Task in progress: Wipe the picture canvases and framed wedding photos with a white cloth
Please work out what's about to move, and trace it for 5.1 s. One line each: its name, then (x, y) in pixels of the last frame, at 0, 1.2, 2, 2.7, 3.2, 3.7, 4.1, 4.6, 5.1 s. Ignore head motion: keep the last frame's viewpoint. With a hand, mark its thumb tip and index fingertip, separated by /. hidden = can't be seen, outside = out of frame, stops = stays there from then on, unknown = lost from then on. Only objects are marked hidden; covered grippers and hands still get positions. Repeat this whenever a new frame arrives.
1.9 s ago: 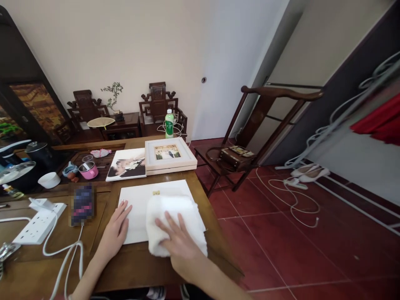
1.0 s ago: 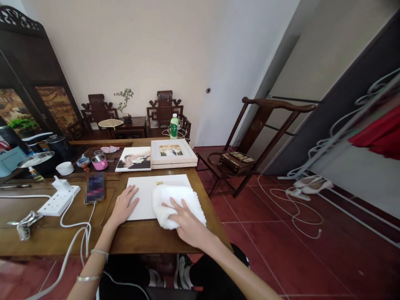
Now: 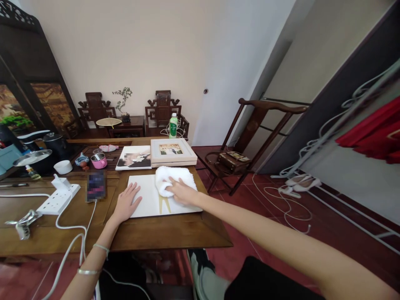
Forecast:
white cloth: (174, 182) (174, 179) (170, 184) (174, 194) (170, 186) (169, 187) (170, 188) (167, 187) (170, 190)
right hand: (178, 195)/(163, 191) (180, 196)/(167, 196) (172, 200)/(159, 196) (177, 213)/(163, 210) (173, 201)/(158, 198) (173, 203)/(159, 202) (174, 205)/(163, 206) (176, 202)/(161, 202) (177, 207)/(165, 210)

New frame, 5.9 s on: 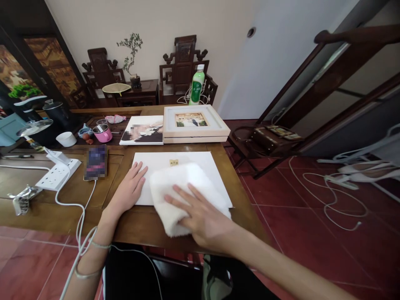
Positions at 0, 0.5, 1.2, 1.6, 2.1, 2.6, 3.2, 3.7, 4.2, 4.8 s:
white cloth: (186, 196) (192, 155) (179, 158) (168, 194) (167, 153) (184, 153) (214, 189) (209, 167) (212, 172) (228, 215)
left hand: (144, 178)/(148, 168) (142, 178)/(146, 168) (139, 178)/(144, 167) (134, 172)/(134, 159) (144, 180)/(146, 167) stops
right hand: (195, 223)/(175, 224) (190, 168)/(174, 162) (178, 175)/(162, 167) (159, 220)/(149, 217) (165, 167)/(152, 163) (185, 166)/(171, 160) (226, 222)/(209, 223) (209, 187)/(197, 185) (214, 191)/(202, 190) (239, 252)/(222, 255)

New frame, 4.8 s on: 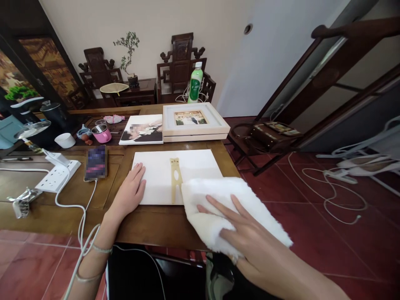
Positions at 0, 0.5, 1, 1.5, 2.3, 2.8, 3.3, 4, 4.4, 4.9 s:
white cloth: (231, 212) (192, 154) (184, 188) (175, 183) (161, 181) (176, 155) (180, 150) (221, 192) (205, 151) (222, 190)
left hand: (146, 180)/(146, 168) (146, 181)/(147, 168) (146, 181)/(147, 168) (144, 180)/(147, 166) (136, 168)/(138, 154) (149, 179)/(152, 168) stops
right hand: (244, 250)/(227, 253) (180, 165)/(172, 159) (186, 214)/(166, 207) (164, 209)/(155, 205) (156, 208)/(147, 206) (162, 164)/(157, 162) (168, 159)/(164, 158) (227, 217)/(211, 217) (195, 158)/(191, 160) (222, 214)/(216, 215)

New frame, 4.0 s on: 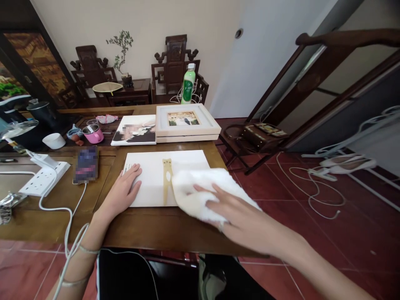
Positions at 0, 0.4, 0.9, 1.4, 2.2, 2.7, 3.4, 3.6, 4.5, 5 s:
white cloth: (211, 193) (197, 152) (212, 190) (199, 158) (185, 156) (168, 193) (171, 194) (170, 197) (168, 181) (154, 193)
left hand: (140, 182)/(144, 171) (140, 182)/(143, 171) (140, 182)/(143, 171) (140, 182)/(144, 171) (140, 182)/(144, 170) (138, 182)/(144, 171) (137, 180)/(141, 168) (137, 180)/(141, 168) (137, 180)/(141, 168) (128, 170)/(131, 157)
right hand: (217, 218)/(202, 218) (186, 159)/(183, 160) (213, 215)/(206, 216) (189, 171)/(187, 175) (170, 155)/(167, 159) (170, 222)/(154, 217) (160, 229)/(148, 219) (160, 226)/(148, 216) (159, 205)/(148, 197) (147, 224)/(134, 217)

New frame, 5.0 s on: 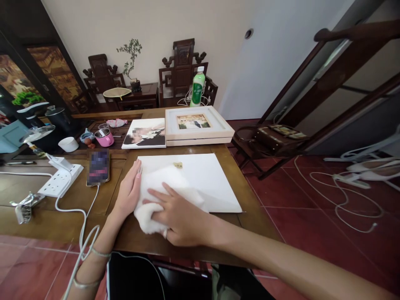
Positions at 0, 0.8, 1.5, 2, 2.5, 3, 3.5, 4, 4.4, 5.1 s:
white cloth: (166, 197) (156, 156) (219, 182) (207, 161) (224, 199) (206, 158) (232, 211) (207, 157) (226, 202) (197, 167)
left hand: (139, 174)/(142, 161) (149, 184)/(152, 172) (148, 184)/(153, 173) unknown
right hand: (160, 229)/(146, 221) (141, 163)/(141, 162) (216, 205)/(211, 206) (201, 169)/(196, 171) (221, 223)/(217, 228) (197, 166)/(196, 168) (231, 239)/(226, 242) (201, 154)/(199, 157) (224, 225)/(224, 224) (182, 173)/(176, 173)

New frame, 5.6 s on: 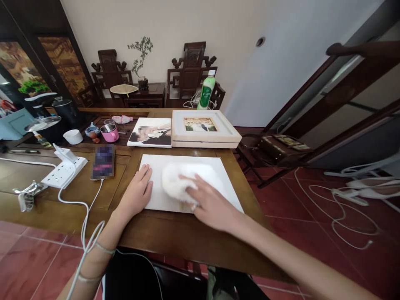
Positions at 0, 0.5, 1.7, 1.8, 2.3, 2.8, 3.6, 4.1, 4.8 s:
white cloth: (191, 182) (187, 192) (183, 179) (183, 164) (168, 198) (164, 158) (224, 184) (218, 166) hidden
left hand: (152, 182)/(154, 169) (152, 182)/(154, 170) (150, 182)/(154, 169) (150, 181)/(154, 169) (140, 168)/(145, 161) (153, 181)/(156, 170) stops
right hand: (188, 200)/(176, 198) (178, 222)/(166, 213) (179, 198)/(172, 195) (176, 180)/(171, 175) (162, 227)/(156, 223) (149, 163)/(154, 166) (220, 193)/(219, 196) (211, 164)/(206, 167) unknown

